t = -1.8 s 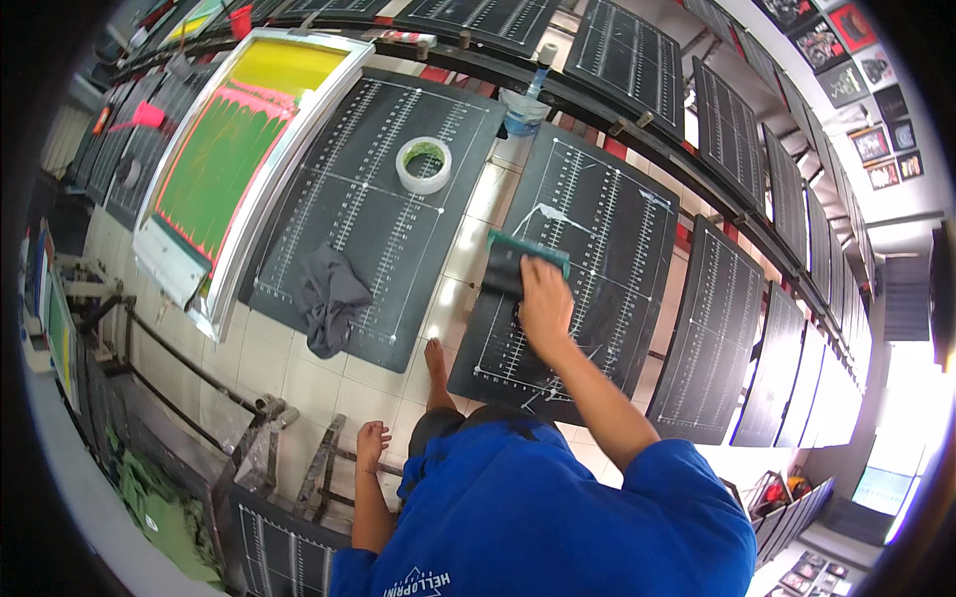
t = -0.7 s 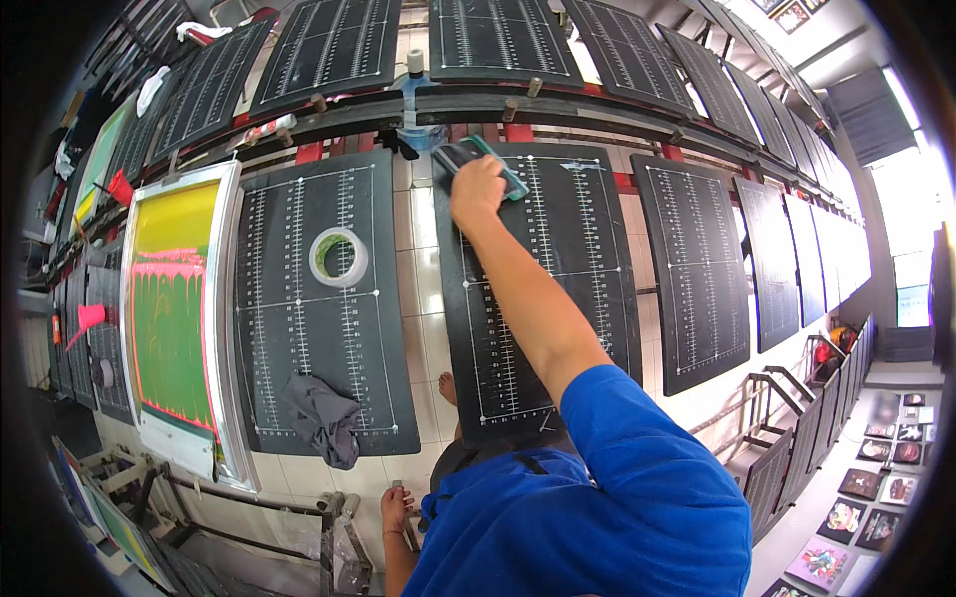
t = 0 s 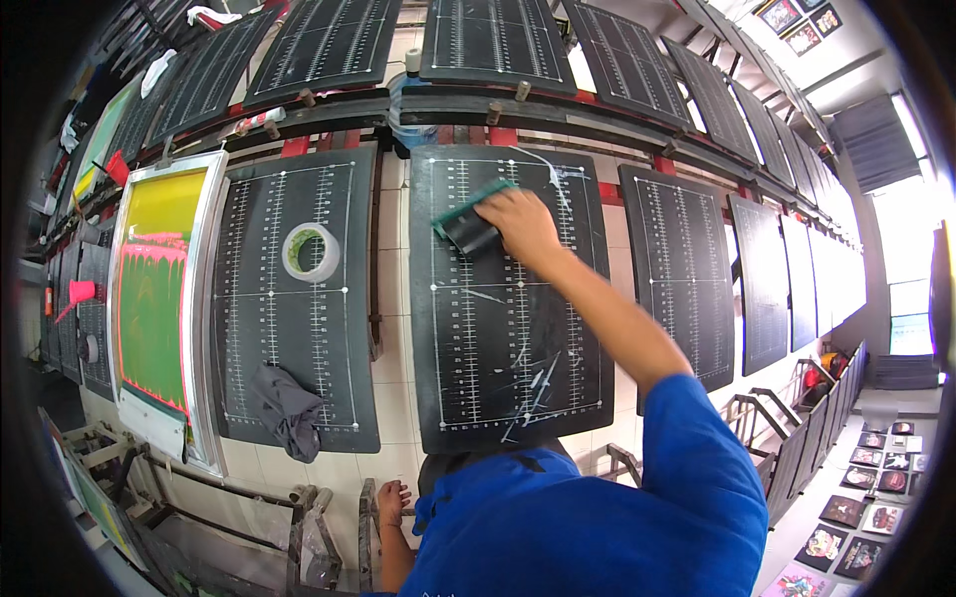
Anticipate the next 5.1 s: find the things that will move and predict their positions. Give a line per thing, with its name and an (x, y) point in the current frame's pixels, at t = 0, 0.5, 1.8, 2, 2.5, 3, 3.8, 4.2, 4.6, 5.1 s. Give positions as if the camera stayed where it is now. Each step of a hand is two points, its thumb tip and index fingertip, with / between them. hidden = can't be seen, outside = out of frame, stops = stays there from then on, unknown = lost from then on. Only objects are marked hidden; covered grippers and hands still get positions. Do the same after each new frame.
black squeegee with green blade: (476, 219) (559, 190) (573, 233) (579, 326) (556, 380) (567, 388) (590, 386) (463, 394) (520, 438) (512, 301)
left hand: (397, 481)/(401, 481) (440, 505)/(443, 506) (361, 485)/(364, 485) (325, 482)/(329, 482) (314, 441)/(318, 442) (308, 463)/(310, 462) (307, 453)/(310, 452) (313, 461)/(316, 459) (311, 468)/(315, 467) (324, 468)/(328, 468)
right hand: (503, 226)/(484, 209) (578, 202)/(565, 184) (597, 256)/(585, 230) (597, 352)/(595, 322) (572, 409)/(576, 390) (570, 419)/(583, 398) (587, 420)/(597, 401) (471, 425)/(487, 404) (532, 467)/(532, 442) (532, 328)/(522, 299)

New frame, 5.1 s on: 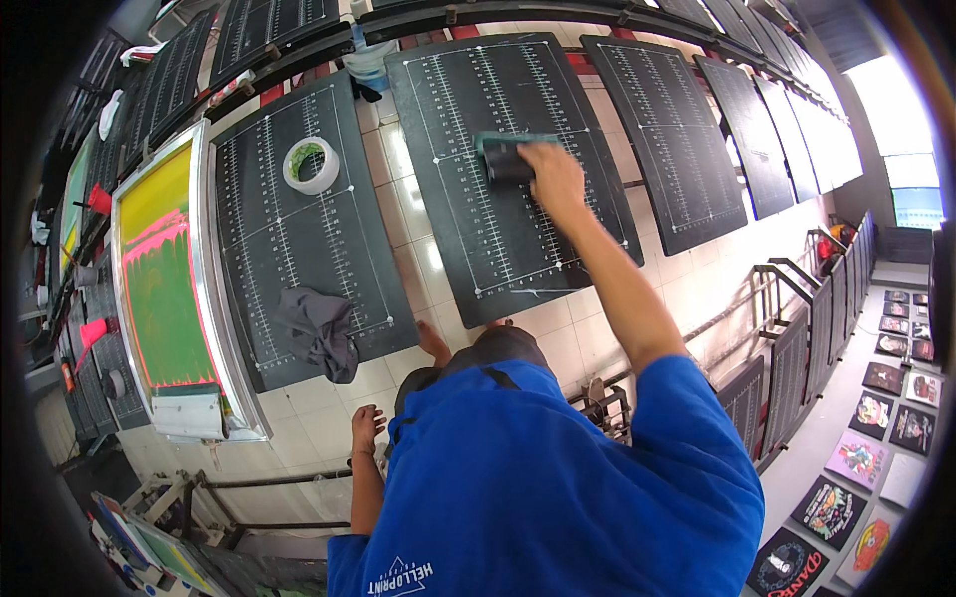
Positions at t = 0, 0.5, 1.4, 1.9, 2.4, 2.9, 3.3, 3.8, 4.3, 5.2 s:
black squeegee with green blade: (514, 157) (564, 252) (581, 189) (549, 165) (509, 140) (556, 144) (498, 182) (496, 138) (486, 248) (611, 225)
left hand: (372, 406)/(376, 406) (412, 427)/(415, 428) (430, 417)/(435, 418) (418, 417)/(423, 417) (425, 418)/(429, 420) (443, 435)/(448, 436) (448, 444)/(453, 444) (427, 446)/(432, 447) (366, 397)/(370, 396) (347, 393)/(349, 393)
right hand: (539, 179)/(523, 152) (590, 263)/(571, 232) (606, 221)/(590, 187) (571, 190)/(555, 161) (525, 167)/(508, 142) (580, 160)/(566, 141) (529, 175)/(510, 159) (522, 151)/(500, 129) (496, 281)/(504, 251) (604, 241)/(603, 236)

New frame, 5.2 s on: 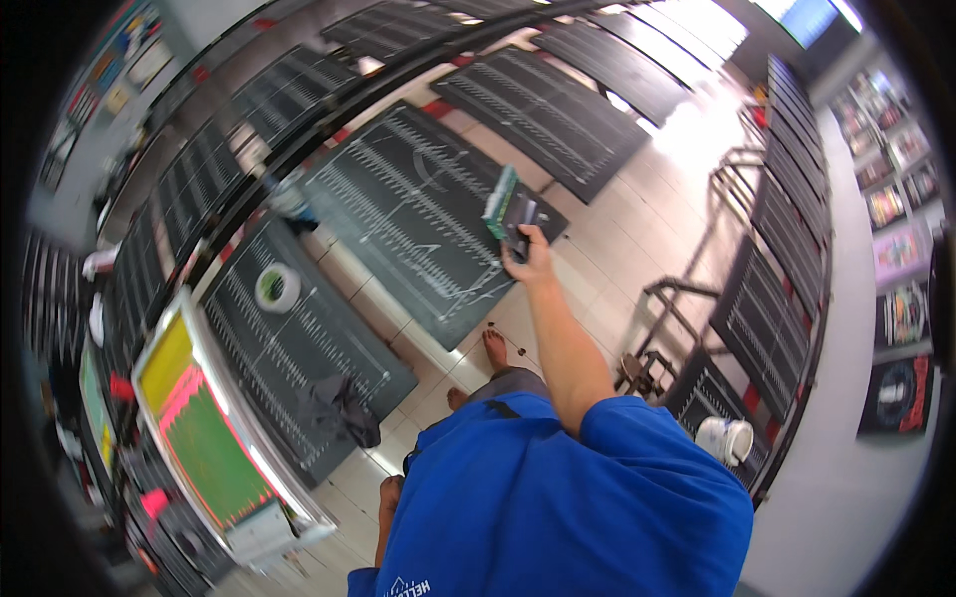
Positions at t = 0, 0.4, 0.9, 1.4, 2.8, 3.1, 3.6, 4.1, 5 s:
black squeegee with green blade: (515, 210) (666, 227) (745, 306) (751, 312) (384, 192) (448, 290) (568, 256) (746, 253) (781, 289)
left hand: (400, 475)/(403, 475) (399, 415)/(400, 417) (418, 397)/(416, 401) (425, 397)/(423, 401) (473, 527)/(474, 528) (432, 493)/(439, 494) (422, 474)/(424, 474) (409, 443)/(412, 452) (422, 422)/(422, 430)
right hand: (517, 226)/(516, 223) (666, 244)/(663, 238) (750, 309)/(749, 320) (761, 320)/(762, 322) (413, 185)/(411, 185) (476, 285)/(451, 278) (596, 252)/(587, 245) (749, 265)/(748, 260) (787, 302)/(791, 296)

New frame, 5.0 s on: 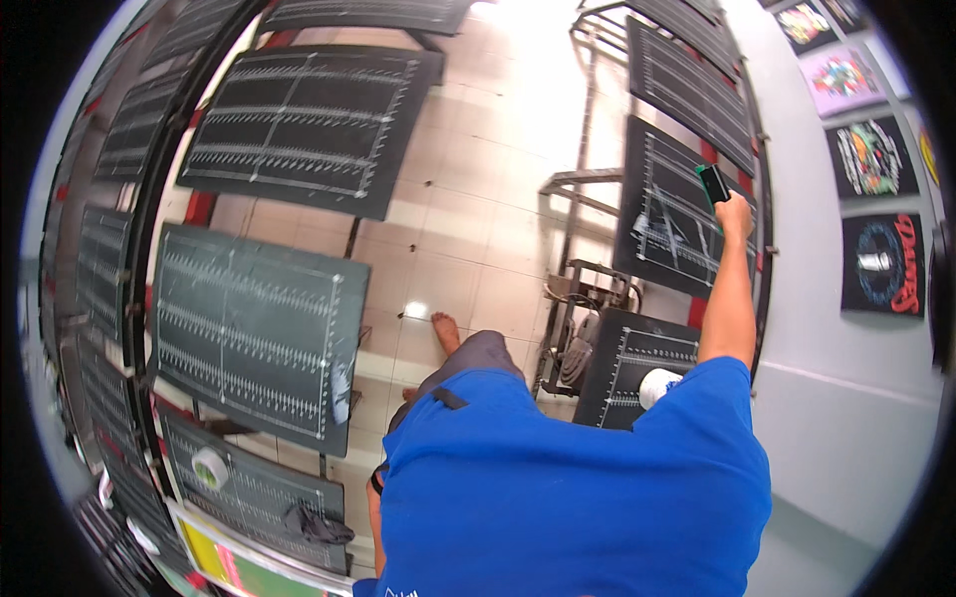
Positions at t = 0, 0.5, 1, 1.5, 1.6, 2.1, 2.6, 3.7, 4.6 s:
black squeegee with green blade: (713, 187) (331, 232) (324, 406) (318, 429) (336, 399) (682, 179) (693, 207) (623, 127) (328, 420)
left hand: (382, 464)/(388, 468) (392, 486)/(395, 482) (427, 506)/(430, 501) (393, 496)/(397, 492) (392, 495)/(396, 490) (388, 479)/(388, 475) (383, 448)/(382, 447) (412, 456)/(415, 454) (322, 543)/(317, 543)
right hand: (724, 205)/(728, 192) (364, 242)/(355, 222) (345, 418)/(345, 409) (336, 438)/(330, 426) (358, 412)/(352, 398) (691, 194)/(685, 189) (701, 213)/(706, 207) (643, 145)/(632, 126) (346, 406)/(321, 419)

